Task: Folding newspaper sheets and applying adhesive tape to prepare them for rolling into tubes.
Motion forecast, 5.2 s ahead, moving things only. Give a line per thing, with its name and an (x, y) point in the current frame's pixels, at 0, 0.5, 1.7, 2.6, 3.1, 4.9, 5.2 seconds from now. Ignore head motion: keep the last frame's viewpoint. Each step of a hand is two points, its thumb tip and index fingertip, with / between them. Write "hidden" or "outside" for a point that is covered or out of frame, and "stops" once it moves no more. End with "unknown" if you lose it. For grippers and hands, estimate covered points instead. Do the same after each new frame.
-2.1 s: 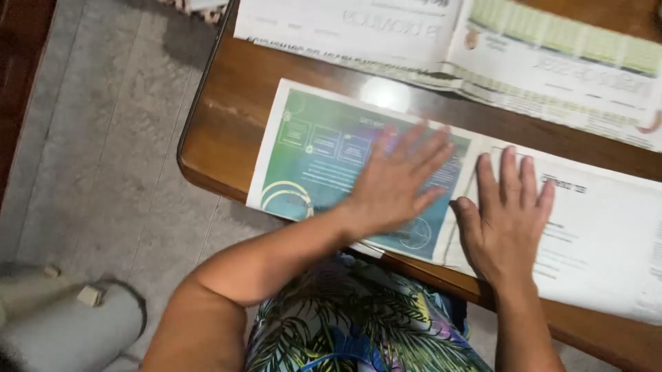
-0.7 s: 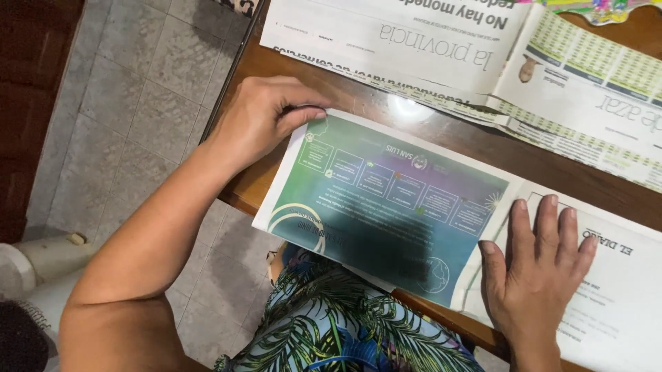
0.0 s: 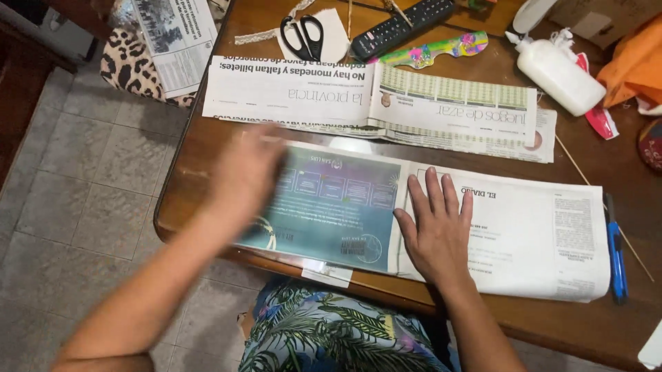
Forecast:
left hand: (283, 147)/(284, 134) (411, 256)/(402, 213) (375, 270)/(376, 253) (378, 269)/(373, 251) (382, 271)/(373, 252) (305, 251)/(290, 239) (330, 260)/(325, 240)
right hand: (395, 210)/(411, 178) (418, 212)/(436, 182) (380, 280)/(390, 268) (389, 272)/(391, 275) (406, 278)/(407, 279) (451, 269)/(465, 239) (375, 266)/(382, 227)

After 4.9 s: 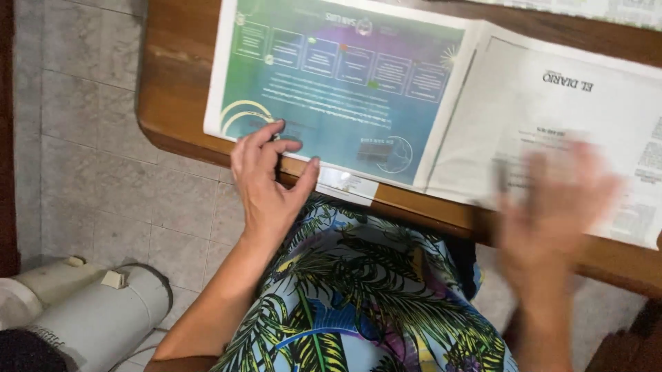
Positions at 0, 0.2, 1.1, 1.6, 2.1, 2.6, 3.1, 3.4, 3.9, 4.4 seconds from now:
folded newspaper sheet with green-blue advert: (453, 107) (450, 106) (450, 119) stops
left hand: (318, 162)/(298, 145) (350, 174)/(343, 148) (342, 176)/(362, 140) (235, 154)/(244, 114) (206, 143)/(213, 109) (398, 146)/(429, 113) (473, 80)/(475, 24) (478, 48)/(486, 27) (477, 40)/(485, 27) (414, 173)/(426, 125)
right hand: (513, 190)/(543, 150) (407, 182)/(422, 132) (424, 184)/(433, 133) (425, 184)/(433, 135) (425, 185)/(433, 135) (418, 182)/(431, 133) (421, 181)/(435, 131) (419, 182)/(438, 130) (419, 183)/(437, 130) (408, 186)/(435, 130)

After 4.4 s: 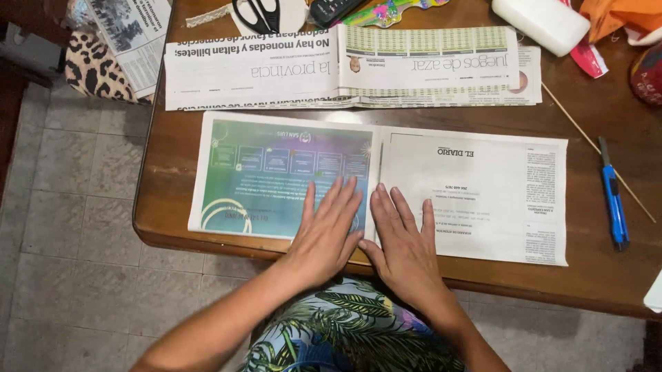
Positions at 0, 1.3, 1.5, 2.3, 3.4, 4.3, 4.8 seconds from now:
left hand: (360, 230)/(362, 193) (264, 236)/(267, 206) (245, 237)/(246, 206) (196, 233)/(208, 204) (337, 244)/(327, 250) (206, 231)/(204, 240) (176, 224)/(175, 236)
right hand: (360, 241)/(370, 196) (518, 258)/(540, 211) (537, 261)/(561, 222) (547, 261)/(551, 224) (451, 226)/(467, 189) stops

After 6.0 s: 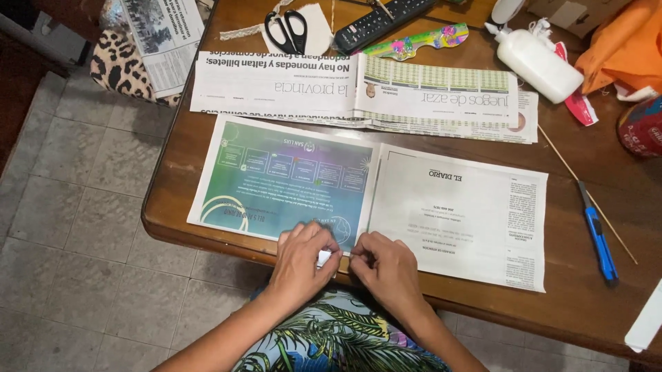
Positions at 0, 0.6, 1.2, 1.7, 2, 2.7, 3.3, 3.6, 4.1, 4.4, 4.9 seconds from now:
folded newspaper sheet with green-blue advert: (370, 200) (370, 202) (372, 203) (371, 203) (367, 199) (371, 204) (367, 199) (367, 196) (388, 208) (399, 210) (377, 209)
blue utility knife: (597, 234) (597, 234) (597, 234) (597, 234) (597, 234) (597, 234) (607, 234) (614, 236) (549, 261) (547, 296) (542, 298)
left hand: (338, 253)/(334, 253) (277, 246)/(271, 248) (209, 229)/(206, 229) (190, 228)/(187, 230) (203, 221)/(210, 209) (518, 195)/(510, 167) (504, 184)/(495, 166) (500, 180)/(511, 170) (494, 177)/(502, 181) (526, 228)/(558, 224) (501, 301)/(548, 285)
right hand: (356, 258)/(359, 262) (441, 278)/(442, 277) (517, 289)/(518, 291) (520, 291)/(522, 291) (518, 285)/(519, 287) (585, 295)/(590, 273) (614, 259)/(626, 254) (623, 260)/(633, 256) (591, 278)/(585, 266) (583, 309)/(577, 296) (557, 304)/(557, 291)

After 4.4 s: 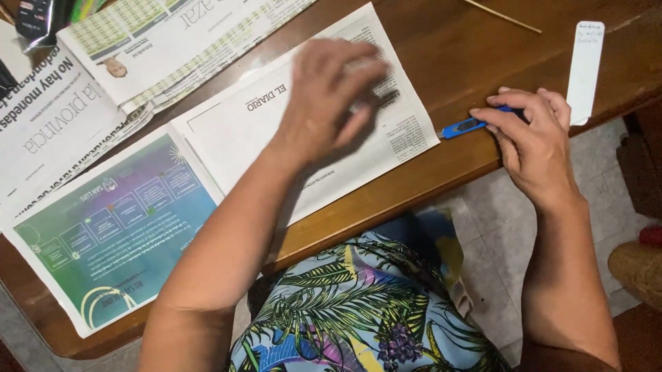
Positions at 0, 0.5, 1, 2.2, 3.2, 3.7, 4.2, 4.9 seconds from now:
folded newspaper sheet with green-blue advert: (215, 191) (219, 193) (218, 194) (212, 181) (209, 180) (210, 179) (246, 148) (245, 151)
blue utility knife: (460, 127) (456, 135) (461, 140) (362, 196) (335, 203) (267, 240) (305, 211) (278, 228)
left hand: (366, 95)/(384, 68) (408, 177)/(434, 131) (408, 174)/(437, 128) (406, 145)/(436, 125) (246, 220)/(272, 197) (253, 220)/(271, 200) (287, 192)/(308, 173) (248, 223)/(274, 197)
right hand: (490, 120)/(476, 114) (462, 136)/(455, 124) (470, 139)/(462, 131) (364, 190)/(356, 189) (340, 201)/(329, 196) (276, 236)/(263, 233) (313, 210)/(303, 203) (293, 219)/(273, 221)

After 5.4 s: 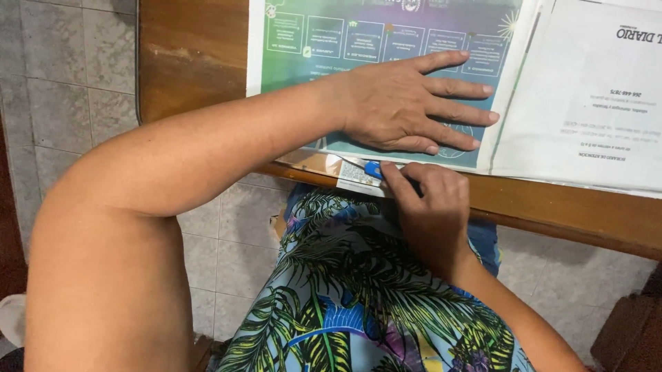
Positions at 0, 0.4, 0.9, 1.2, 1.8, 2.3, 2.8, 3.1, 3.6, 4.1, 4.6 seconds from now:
folded newspaper sheet with green-blue advert: (512, 77) (509, 81) (504, 77) (488, 76) (521, 76) (492, 84) (365, 65) (361, 71) (362, 75) (370, 77) (376, 88)
blue utility knife: (381, 172) (334, 165) (313, 167) (321, 164) (286, 143) (383, 143) outside outside stops
left hand: (437, 152)/(475, 149) (436, 155)/(476, 153) (441, 128)/(466, 126) (314, 128)/(350, 109) (326, 115)/(372, 102) (279, 136)/(318, 106) (205, 75)/outside (182, 65)/outside (170, 53)/outside (171, 52)/(102, 16) (177, 71)/(140, 61)
right hand: (388, 177)/(387, 162) (345, 168)/(341, 159) (331, 168)/(326, 156) (341, 171)/(333, 155) (300, 156)/(296, 139) (393, 152)/(392, 147) outside (602, 110)/outside (594, 124)/outside (598, 129)/outside (606, 140)/outside

